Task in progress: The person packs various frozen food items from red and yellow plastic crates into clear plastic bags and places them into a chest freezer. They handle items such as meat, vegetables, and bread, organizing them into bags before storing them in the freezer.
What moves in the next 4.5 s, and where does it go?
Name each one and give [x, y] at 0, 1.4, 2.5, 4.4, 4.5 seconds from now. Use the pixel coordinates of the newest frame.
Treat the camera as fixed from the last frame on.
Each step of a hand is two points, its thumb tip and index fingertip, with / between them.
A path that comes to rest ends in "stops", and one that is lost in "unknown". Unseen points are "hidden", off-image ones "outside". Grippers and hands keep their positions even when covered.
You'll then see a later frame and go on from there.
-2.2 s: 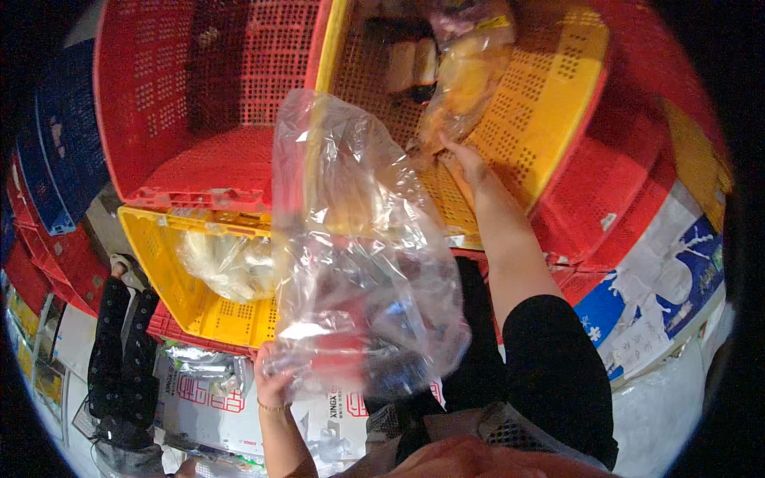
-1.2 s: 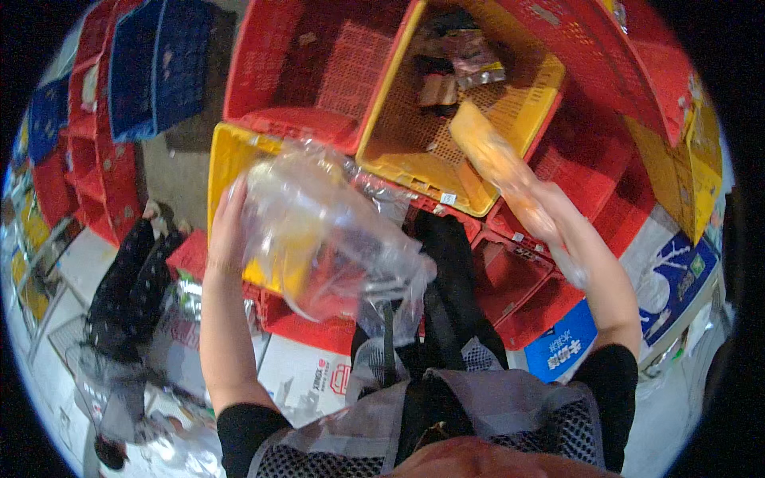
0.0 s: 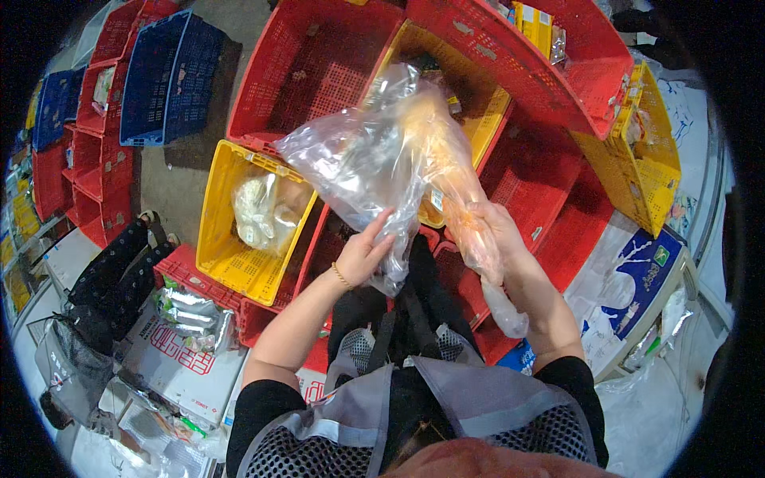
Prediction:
large clear plastic bag: [356, 161] [404, 154] [389, 132] stops
wrapped yellow whole chicken: [448, 173] [418, 164] [392, 135] stops
pink meat packet with yellow label: [440, 90] [440, 90] [439, 126] [382, 123] [382, 123]
black and orange food packet: [404, 123] [404, 123] [404, 123] [459, 123] [459, 124]
left hand: [389, 242]/[388, 212] [390, 194]/[387, 196] [380, 145]/[382, 135] [366, 160]/[368, 125] [367, 153]/[370, 119]
right hand: [473, 207]/[456, 207] [407, 180]/[402, 181] [449, 117]/[451, 121] [439, 123]/[447, 126] [447, 126]/[455, 125]

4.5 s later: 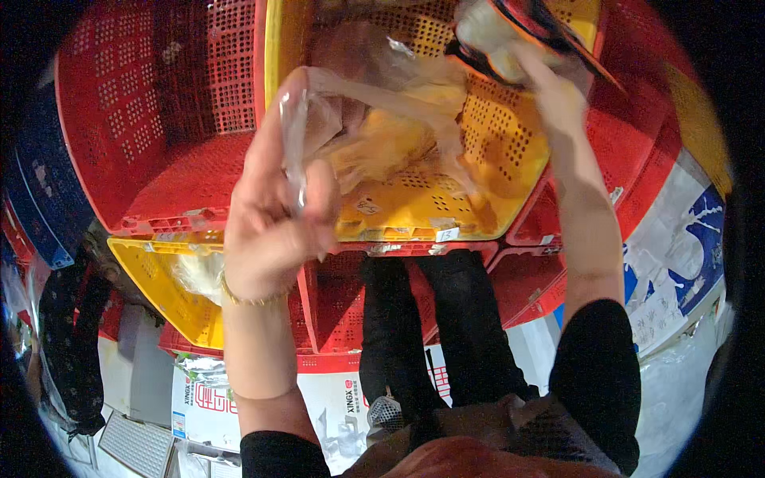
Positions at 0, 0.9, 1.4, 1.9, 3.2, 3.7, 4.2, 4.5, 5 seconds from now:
large clear plastic bag: [373, 119] [367, 148] [377, 156] [366, 143] [406, 109] [380, 119] [379, 123] [427, 143] [526, 197]
wrapped yellow whole chicken: [385, 134] [373, 153] [382, 161] [370, 154] [430, 149] [376, 156] [367, 158] [413, 176] [506, 215]
black and orange food packet: [508, 36] [385, 69] [402, 58] [396, 63] hidden hidden hidden hidden hidden
dark packet of pale frozen food: hidden hidden hidden outside [397, 74] [398, 87] [400, 88] [447, 103] [566, 157]
left hand: [327, 247]/[295, 102] [360, 295]/[376, 260] [398, 248]/[395, 233] [379, 233]/[380, 214] [345, 228]/[347, 209] [310, 284]/[307, 280] [322, 274]/[321, 269] [353, 304]/[347, 296] [456, 336]/[453, 314]
right hand: [503, 50]/[509, 42] outside outside outside [347, 170]/[340, 162] [434, 142]/[428, 125] [469, 163]/[465, 154] [515, 241]/[515, 236] [570, 283]/[580, 283]

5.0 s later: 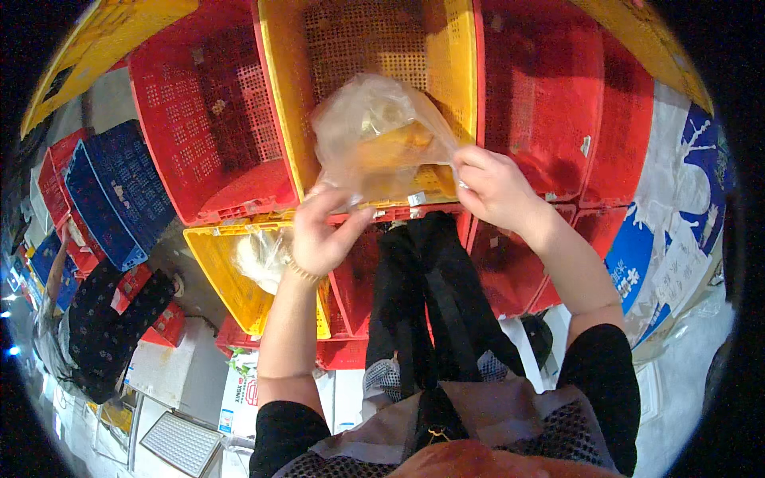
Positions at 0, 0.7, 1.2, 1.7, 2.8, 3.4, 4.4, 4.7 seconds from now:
large clear plastic bag: [377, 134] [363, 127] [373, 118] [362, 133] [365, 117] [369, 121] [376, 130] [374, 122]
wrapped yellow whole chicken: [385, 149] [396, 113] [388, 139] [361, 153] hidden [374, 172] [377, 169] [385, 156]
pink meat packet with yellow label: hidden hidden [346, 144] [337, 142] [330, 117] hidden hidden hidden
dark packet of pale frozen food: [373, 108] [353, 100] [360, 101] [368, 104] [359, 98] stops
left hand: [365, 213]/[356, 197] [403, 147]/[394, 114] [342, 172]/[324, 129] [290, 207]/[288, 205] [408, 138]/[404, 139] [372, 142]/[378, 133] [332, 151]/[330, 162] [379, 125]/[385, 115]
right hand: [462, 185]/[468, 182] [413, 140]/[411, 122] [360, 177]/[353, 167] [355, 178]/[357, 174] [406, 128]/[393, 112] [402, 152]/[389, 140] [422, 109]/[434, 109] [415, 133]/[412, 120]

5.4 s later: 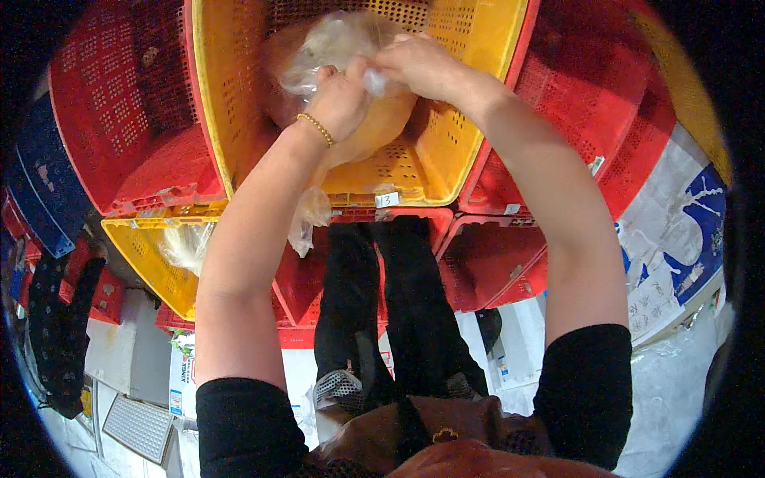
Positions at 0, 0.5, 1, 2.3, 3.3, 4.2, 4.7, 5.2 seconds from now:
large clear plastic bag: [344, 84] [352, 84] [351, 90] [350, 91] [352, 94] [343, 89] [356, 84] [319, 128]
wrapped yellow whole chicken: [359, 131] [343, 132] [356, 126] [374, 128] [391, 126] [362, 149] [393, 101] [423, 88]
dark packet of pale frozen food: [329, 45] [348, 45] hidden hidden hidden hidden hidden hidden
left hand: [364, 86]/[368, 74] [345, 96]/[351, 89] [344, 79]/[354, 68] [364, 333]/[353, 312] [364, 338]/[353, 311] [369, 335]/[357, 315] [376, 339]/[361, 314] [398, 358]/[381, 331]
right hand: [392, 72]/[379, 63] [392, 150]/[395, 143] [360, 66]/[344, 62] [414, 186]/[415, 171] [385, 49]/[394, 31] [345, 110]/[380, 80] [385, 71]/[388, 60] [418, 57]/[415, 56]

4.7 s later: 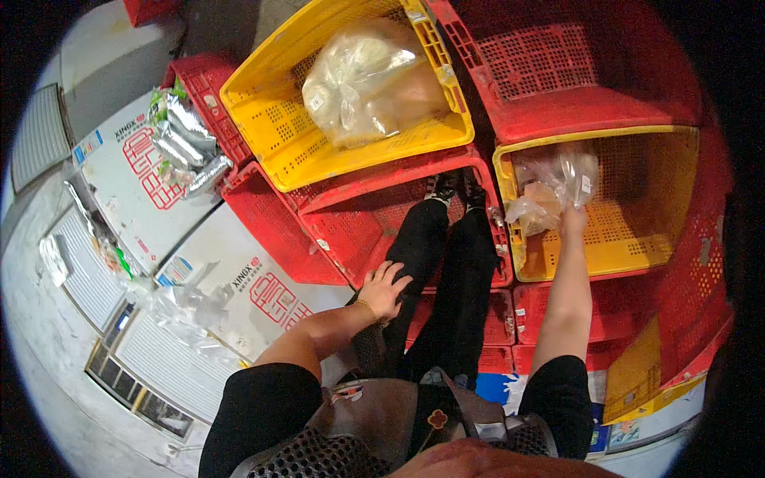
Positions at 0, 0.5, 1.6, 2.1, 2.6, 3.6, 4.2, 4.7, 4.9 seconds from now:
large clear plastic bag: [556, 185] [580, 217] [222, 275] [208, 324] [212, 417] [293, 444] [331, 440] [351, 432] [351, 426]
wrapped yellow whole chicken: [541, 203] [591, 250] hidden hidden [160, 396] [260, 445] [323, 442] [358, 419] [355, 410]
pink meat packet with yellow label: hidden hidden hidden hidden [226, 433] [298, 427] [335, 429] [348, 427] [350, 421]
dark packet of pale frozen food: hidden hidden hidden hidden [220, 402] [300, 442] hidden hidden hidden
left hand: [393, 302]/[410, 277] [401, 330]/[407, 301] [360, 370]/[368, 354] [332, 402]/[342, 392] [255, 381]/[253, 354] [329, 439]/[329, 429] [379, 441]/[386, 434] [396, 443]/[402, 438] [421, 450]/[427, 448]
right hand: [567, 198]/[569, 194] [613, 252]/[608, 244] [178, 264]/[178, 243] [162, 302]/[165, 298] [175, 408]/[178, 408] [272, 452]/[274, 454] [322, 450]/[319, 449] [357, 422]/[352, 421] [349, 414]/[346, 415]

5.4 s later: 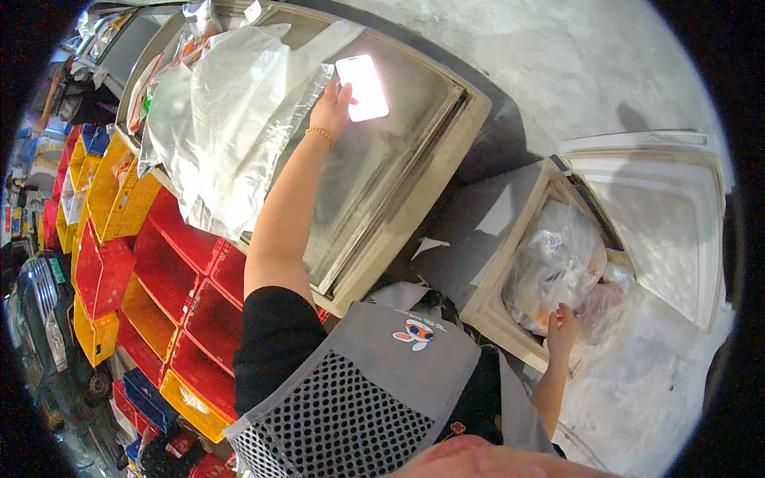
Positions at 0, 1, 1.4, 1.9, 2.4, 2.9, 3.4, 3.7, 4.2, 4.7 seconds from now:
left hand: [349, 87]/[338, 81] [233, 194]/[227, 184] [277, 437]/[266, 439] outside outside outside [317, 477]/outside outside outside outside
right hand: [553, 315]/[561, 305] [508, 271]/[506, 257] [431, 278]/[421, 267] [281, 385]/[271, 383] [236, 416]/[232, 412] [216, 416]/[215, 413] [203, 377]/[202, 371] [195, 411]/[195, 407] [259, 407]/[262, 402] [257, 413]/[256, 411]

